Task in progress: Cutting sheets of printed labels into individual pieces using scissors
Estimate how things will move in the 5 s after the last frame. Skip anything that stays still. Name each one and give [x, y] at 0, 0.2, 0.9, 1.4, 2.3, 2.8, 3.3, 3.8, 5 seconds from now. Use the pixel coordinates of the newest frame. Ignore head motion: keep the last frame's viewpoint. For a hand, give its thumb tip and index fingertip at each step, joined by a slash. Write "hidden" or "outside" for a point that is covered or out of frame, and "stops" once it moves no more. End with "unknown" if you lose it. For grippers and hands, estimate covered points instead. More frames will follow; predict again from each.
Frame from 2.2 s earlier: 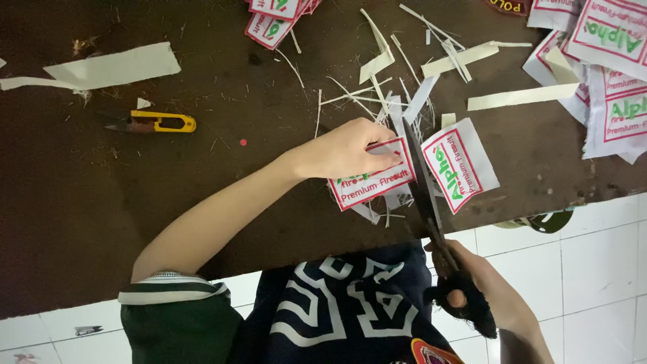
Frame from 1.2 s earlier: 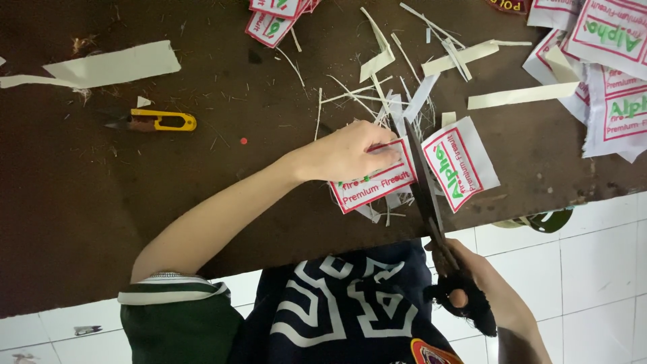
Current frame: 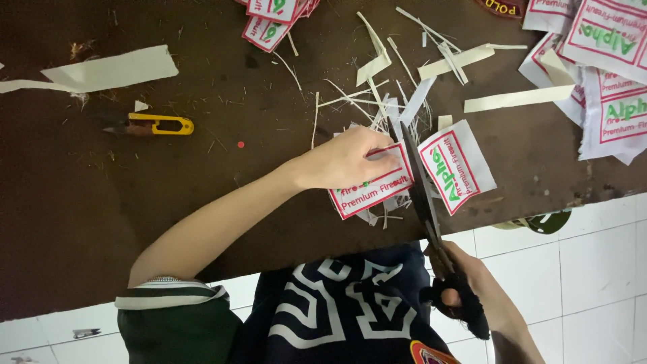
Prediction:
Alpha label with red border: [370, 181] [369, 182] [374, 193] [377, 194] [402, 151] [411, 174] [399, 141] [379, 120] [390, 136]
left hand: [397, 158]/[367, 166] [397, 160]/[367, 166] [403, 167]/[398, 190] [404, 167]/[383, 187] [377, 147]/[399, 106] [392, 184]/[395, 170] [390, 159]/[412, 157] [403, 149]/[403, 152] [413, 166]/[411, 162]
right hand: [451, 294]/[421, 257] [445, 290]/[423, 253] [448, 293]/[425, 256] [441, 288]/[430, 266] [441, 286]/[429, 262] [439, 286]/[427, 260] [430, 285]/[428, 256] [460, 298]/[416, 243] [442, 289]/[423, 253]

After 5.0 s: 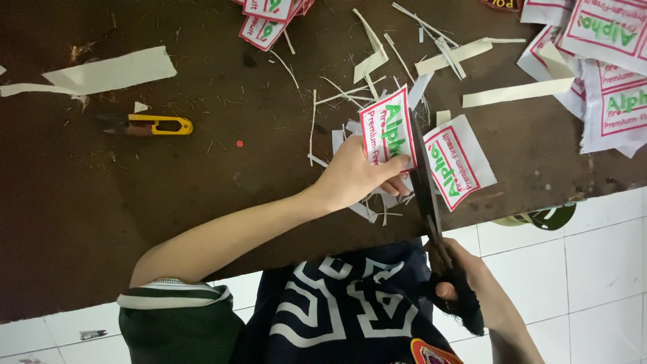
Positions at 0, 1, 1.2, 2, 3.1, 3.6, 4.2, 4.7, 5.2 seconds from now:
Alpha label with red border: [387, 132] [392, 143] [390, 141] [397, 157] [399, 171] [398, 172] [407, 191] [405, 191] [376, 153]
left hand: [411, 162]/[409, 158] [416, 170]/[415, 171] [416, 170]/[413, 170] [416, 161]/[413, 166] [415, 158]/[420, 158] [413, 158]/[418, 159] [415, 163]/[406, 169] [413, 162]/[404, 166] [396, 116]/[392, 123]

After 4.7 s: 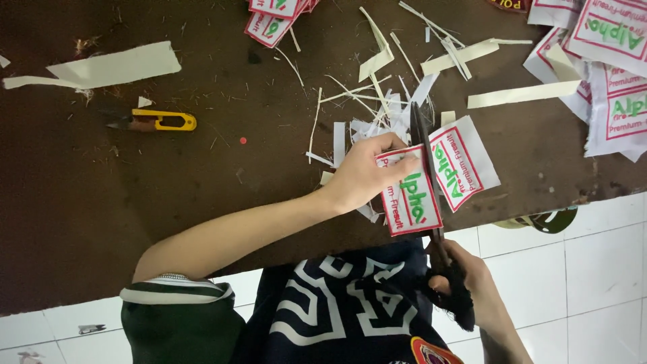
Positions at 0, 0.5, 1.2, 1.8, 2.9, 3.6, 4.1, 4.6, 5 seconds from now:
Alpha label with red border: [408, 191] [380, 153] [369, 165] [365, 168] [371, 168] [369, 167] [371, 173] [380, 180] [376, 177]
left hand: [417, 162]/[408, 166] [403, 115]/[398, 122] [407, 157]/[401, 159] [402, 156]/[370, 157] [406, 158]/[372, 155] [404, 159]/[376, 162] [405, 157]/[384, 173] [420, 163]/[385, 176] [411, 160]/[385, 173]
right hand: [433, 281]/[426, 256] [445, 285]/[425, 250] [456, 290]/[422, 248] [450, 289]/[427, 239] [448, 288]/[426, 241] [440, 284]/[425, 250] [441, 285]/[426, 245] [435, 281]/[426, 252] [441, 282]/[428, 255]

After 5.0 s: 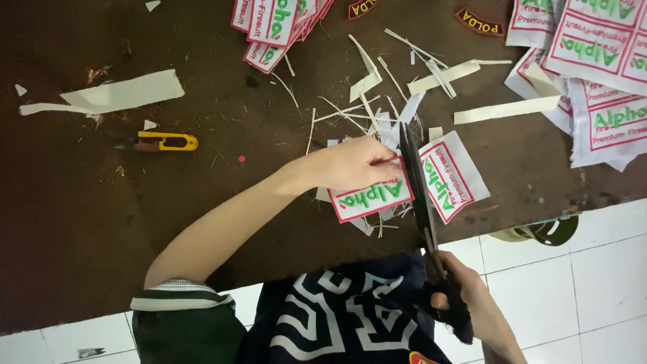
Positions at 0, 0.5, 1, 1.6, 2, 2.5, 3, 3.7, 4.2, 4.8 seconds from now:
Alpha label with red border: [370, 190] [266, 24] stops
Alpha label with red border and wide white margin: [451, 176] [451, 176] [454, 178] [487, 117] [427, 96] [403, 130] [381, 120] [396, 152] [393, 152] [400, 164]
left hand: [402, 173]/[377, 185] outside [424, 166]/[422, 128] [441, 109]/[440, 108] [374, 124]/[367, 115] [408, 152]/[412, 136] [394, 141]/[404, 133] [401, 175]/[407, 161] [399, 174]/[400, 164] [407, 187]/[411, 189]
right hand: [436, 293]/[424, 267] [432, 297]/[417, 257] [443, 298]/[414, 253] [444, 299]/[414, 254] [440, 299]/[414, 258] [422, 295]/[418, 261] [441, 301]/[417, 256] [445, 299]/[415, 257] [434, 295]/[417, 265] [439, 297]/[418, 267]

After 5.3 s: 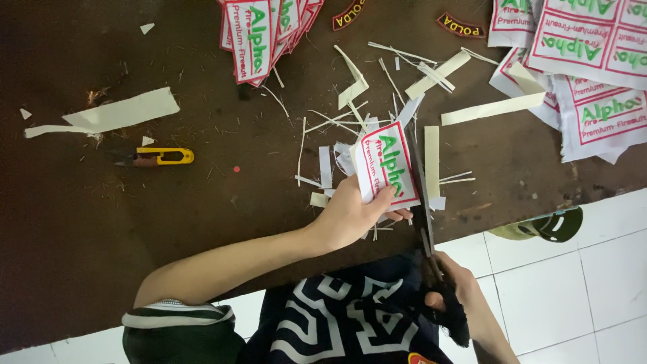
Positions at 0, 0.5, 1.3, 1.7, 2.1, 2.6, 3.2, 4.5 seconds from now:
Alpha label with red border and wide white margin: [387, 168] [395, 185] [394, 187] [401, 209] [401, 204] [388, 148] [370, 128] [375, 147]
left hand: [394, 186]/[395, 192] [402, 204]/[408, 197] [403, 205]/[411, 201] [407, 224]/[410, 228] [407, 221]/[417, 215] [376, 167]/[378, 156] [365, 147]/[360, 130] [382, 176]/[393, 178]
right hand: [427, 293]/[416, 268] [439, 299]/[412, 259] [424, 292]/[411, 257] [438, 297]/[408, 250] [434, 290]/[409, 254] [441, 303]/[407, 258] [439, 297]/[413, 265] [431, 292]/[411, 260]

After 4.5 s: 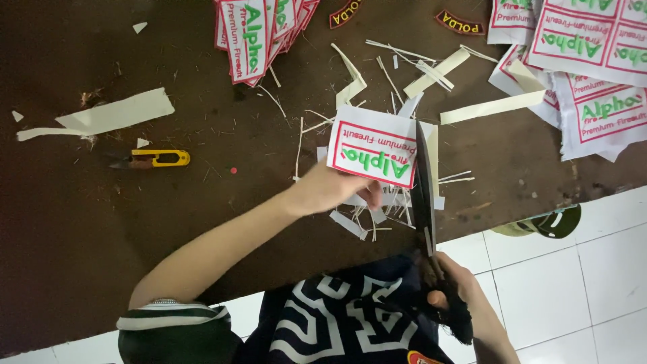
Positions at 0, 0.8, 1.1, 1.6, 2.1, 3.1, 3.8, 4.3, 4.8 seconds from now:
Alpha label with red border and wide white margin: [373, 147] [356, 124] [373, 135] [386, 150] [389, 154] [385, 155] [389, 175] [388, 174] [381, 175]
left hand: [380, 176]/[391, 178] [386, 153]/[384, 161] [393, 168]/[391, 168] [398, 182]/[397, 181] [400, 184]/[399, 187] [400, 184]/[402, 186] [397, 179]/[390, 197] [396, 179]/[390, 195] [388, 160]/[385, 170]
right hand: [431, 293]/[410, 260] [435, 303]/[414, 257] [435, 300]/[413, 258] [433, 298]/[414, 264] [433, 302]/[417, 263] [427, 296]/[420, 274] [431, 302]/[416, 263] stops

